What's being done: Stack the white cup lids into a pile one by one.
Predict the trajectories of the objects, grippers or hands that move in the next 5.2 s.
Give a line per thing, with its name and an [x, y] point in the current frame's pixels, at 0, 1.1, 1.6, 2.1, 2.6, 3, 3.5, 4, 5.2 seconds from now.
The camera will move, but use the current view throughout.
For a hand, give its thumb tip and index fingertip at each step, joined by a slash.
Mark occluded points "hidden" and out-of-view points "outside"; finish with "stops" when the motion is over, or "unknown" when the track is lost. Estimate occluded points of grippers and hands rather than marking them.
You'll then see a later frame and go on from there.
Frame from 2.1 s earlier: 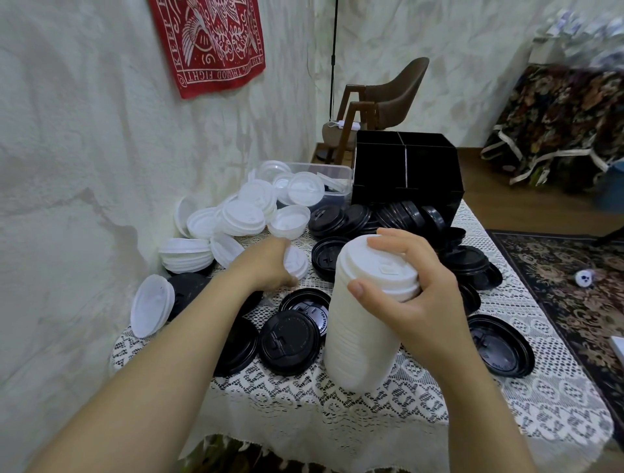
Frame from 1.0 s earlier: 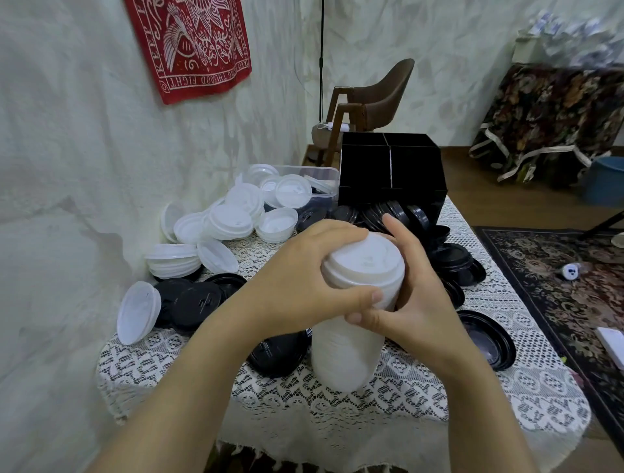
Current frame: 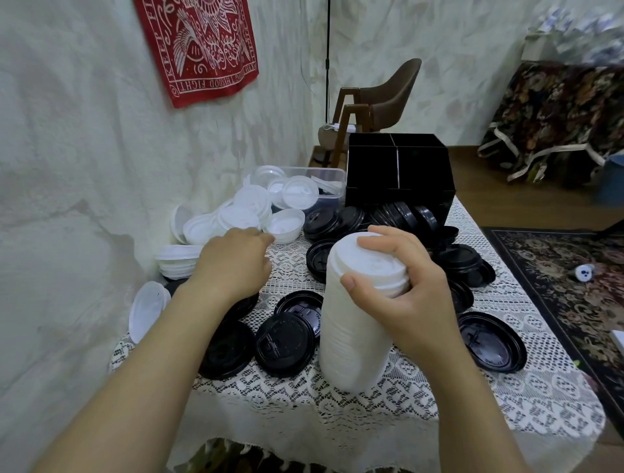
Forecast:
white cup lid: hidden [274, 251] [279, 259] [282, 266] [287, 266] [287, 266] [288, 267] [307, 209] [371, 256]
left hand: [266, 255]/[271, 236] [269, 256]/[267, 259] [257, 259]/[270, 231] [264, 289]/[280, 243] [280, 287]/[284, 249] [283, 291]/[280, 254] [291, 285]/[284, 250] [320, 233]/[309, 186] [363, 281]/[370, 231]
right hand: [348, 282]/[352, 246] [350, 277]/[353, 247] [351, 276]/[354, 246] [349, 276]/[356, 246] [349, 274]/[354, 246] [350, 275]/[355, 247] [349, 277]/[354, 247] [341, 287]/[366, 233] [358, 275]/[365, 248]

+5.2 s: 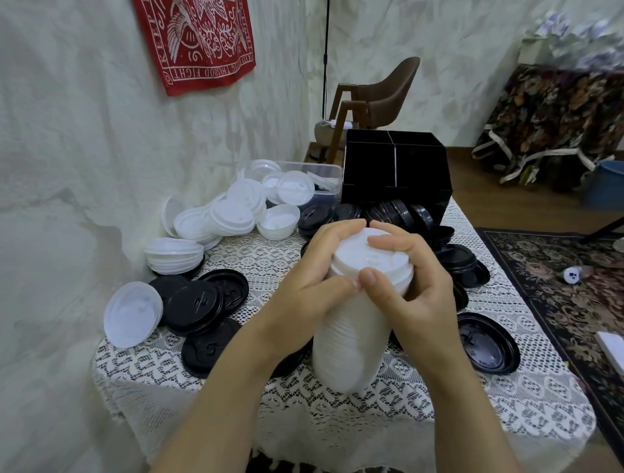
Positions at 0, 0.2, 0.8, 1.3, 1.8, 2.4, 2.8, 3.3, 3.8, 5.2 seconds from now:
white cup lid: [279, 223] [279, 223] [278, 219] [278, 233] [281, 246] [280, 256] [285, 247] [305, 212] [366, 249] [369, 249]
left hand: [361, 279]/[368, 229] [348, 263]/[368, 229] [280, 247]/[281, 229] [276, 242]/[277, 240] [263, 240]/[262, 225] [301, 272]/[281, 244] [294, 263]/[280, 221] [327, 233]/[300, 175] [389, 275]/[374, 221] [285, 281]/[283, 243]
right hand: [357, 273]/[364, 246] [345, 296]/[365, 249] [343, 297]/[363, 248] [343, 298]/[363, 248] [344, 297]/[364, 247] [344, 296]/[364, 245] [345, 296]/[364, 247] [343, 298]/[365, 242] [344, 299]/[381, 216] [341, 288]/[370, 230]

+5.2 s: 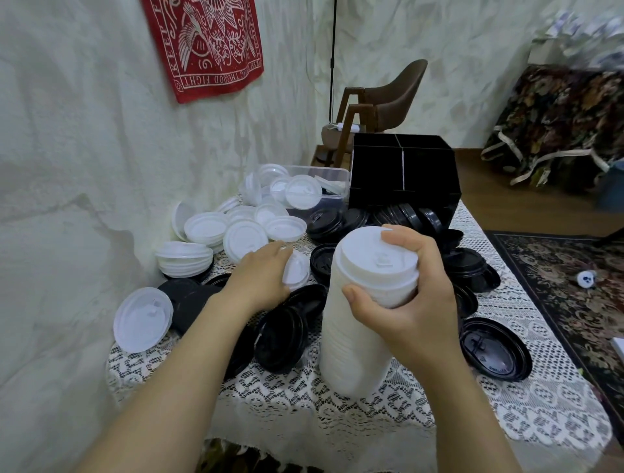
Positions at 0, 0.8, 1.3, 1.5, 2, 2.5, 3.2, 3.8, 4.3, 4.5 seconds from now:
white cup lid: [294, 268] [285, 272] [285, 271] [287, 272] [286, 265] [298, 203] [377, 241] [378, 248] stops
left hand: [293, 284]/[291, 246] [295, 273]/[283, 240] [279, 290]/[285, 241] [286, 292]/[282, 248] [284, 288]/[283, 236] [309, 231]/[302, 184] [388, 278]/[386, 217] [387, 283]/[393, 227] [377, 287]/[380, 221] [290, 237]/[291, 208]
right hand: [350, 293]/[378, 235] [350, 291]/[381, 234] [350, 292]/[380, 235] [349, 292]/[379, 235] [350, 292]/[380, 237] [350, 296]/[380, 235] [349, 295]/[395, 213] [341, 294]/[388, 209] [340, 294]/[388, 235] [340, 294]/[388, 239]

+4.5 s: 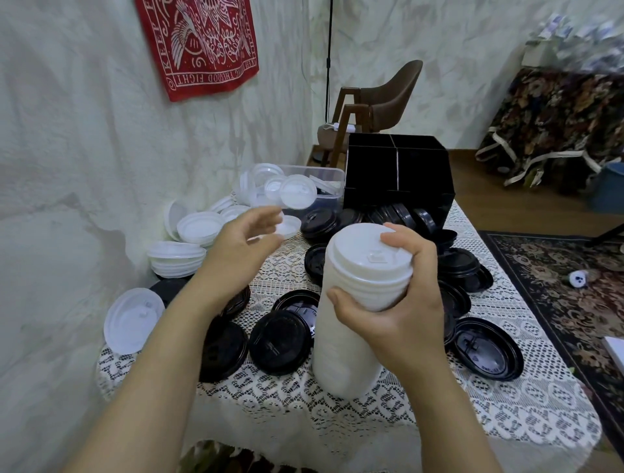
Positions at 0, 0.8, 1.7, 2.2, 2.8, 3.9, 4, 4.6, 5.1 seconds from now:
white cup lid: [240, 240] [245, 243] [348, 203] [371, 240] [373, 249] [369, 247] stops
white cup lid: hidden hidden hidden [241, 254] [241, 254] [253, 253] [254, 254] [275, 263] [277, 273]
left hand: [283, 237]/[284, 207] [259, 257]/[250, 221] [377, 233]/[352, 168] [402, 278]/[374, 206] [399, 283]/[382, 225] [260, 266]/[262, 258] [259, 266]/[262, 256] [262, 242]/[265, 229] [260, 283]/[282, 250]
right hand: [332, 294]/[380, 239] [332, 295]/[380, 237] [330, 298]/[382, 230] [330, 306]/[412, 210] [331, 290]/[378, 222] [334, 284]/[378, 231] stops

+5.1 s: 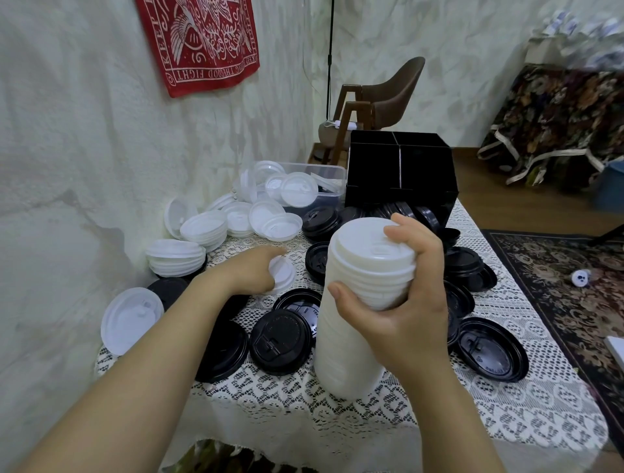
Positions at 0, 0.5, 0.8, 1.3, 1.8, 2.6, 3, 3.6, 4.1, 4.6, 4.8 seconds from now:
white cup lid: [278, 272] [285, 268] [282, 266] [300, 189] [378, 235] [382, 247] [380, 252] [369, 261] [365, 255] [370, 260] [375, 262]
left hand: [261, 281]/[283, 249] [290, 291]/[283, 254] [283, 289]/[279, 260] [319, 212]/[322, 168] [401, 269]/[403, 216] [421, 284]/[391, 222] [413, 285]/[382, 230] [395, 294]/[370, 244] [390, 300]/[366, 226] [370, 392]/[332, 289] [375, 399]/[327, 289]
right hand: [337, 284]/[384, 230] [338, 284]/[384, 230] [338, 285]/[382, 232] [334, 286]/[391, 220] [330, 291]/[418, 204] [342, 293]/[403, 221] [338, 301]/[398, 230] [331, 305]/[392, 244] [317, 309]/[383, 232] [328, 312]/[395, 242] [332, 313]/[403, 245]

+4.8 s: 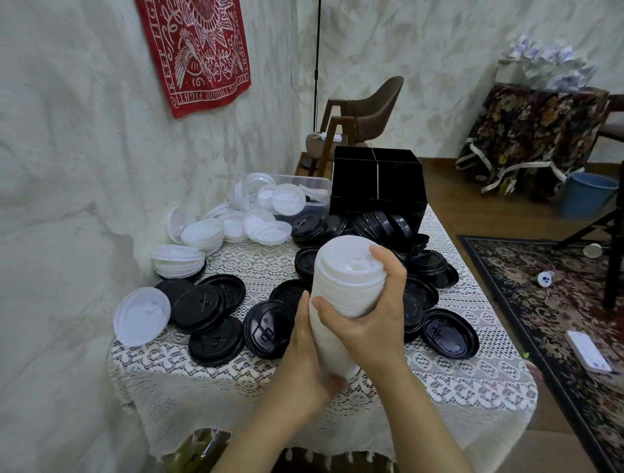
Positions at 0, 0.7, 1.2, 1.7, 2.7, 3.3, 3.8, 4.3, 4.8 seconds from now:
tall stack of white cup lids: [342, 307] [354, 289] [432, 242] [478, 212] [464, 210] [440, 215] [446, 211] [439, 208] [440, 218]
white cup lid: [350, 259] [364, 241] [456, 188] [496, 164] [476, 171] [452, 175] [456, 172] [448, 169] [449, 181]
left hand: [353, 374]/[313, 284] [366, 363]/[307, 276] [423, 319]/[382, 228] [482, 277]/[440, 206] [478, 256]/[442, 209] [447, 266]/[416, 220] [447, 262]/[421, 218] [438, 259]/[412, 217] [448, 266]/[418, 230]
right hand: [317, 301]/[369, 246] [324, 291]/[388, 225] [409, 238]/[486, 174] [455, 206]/[520, 152] [446, 200]/[493, 162] [425, 204]/[467, 165] [429, 202]/[472, 162] [422, 201]/[461, 161] [424, 208]/[462, 171]

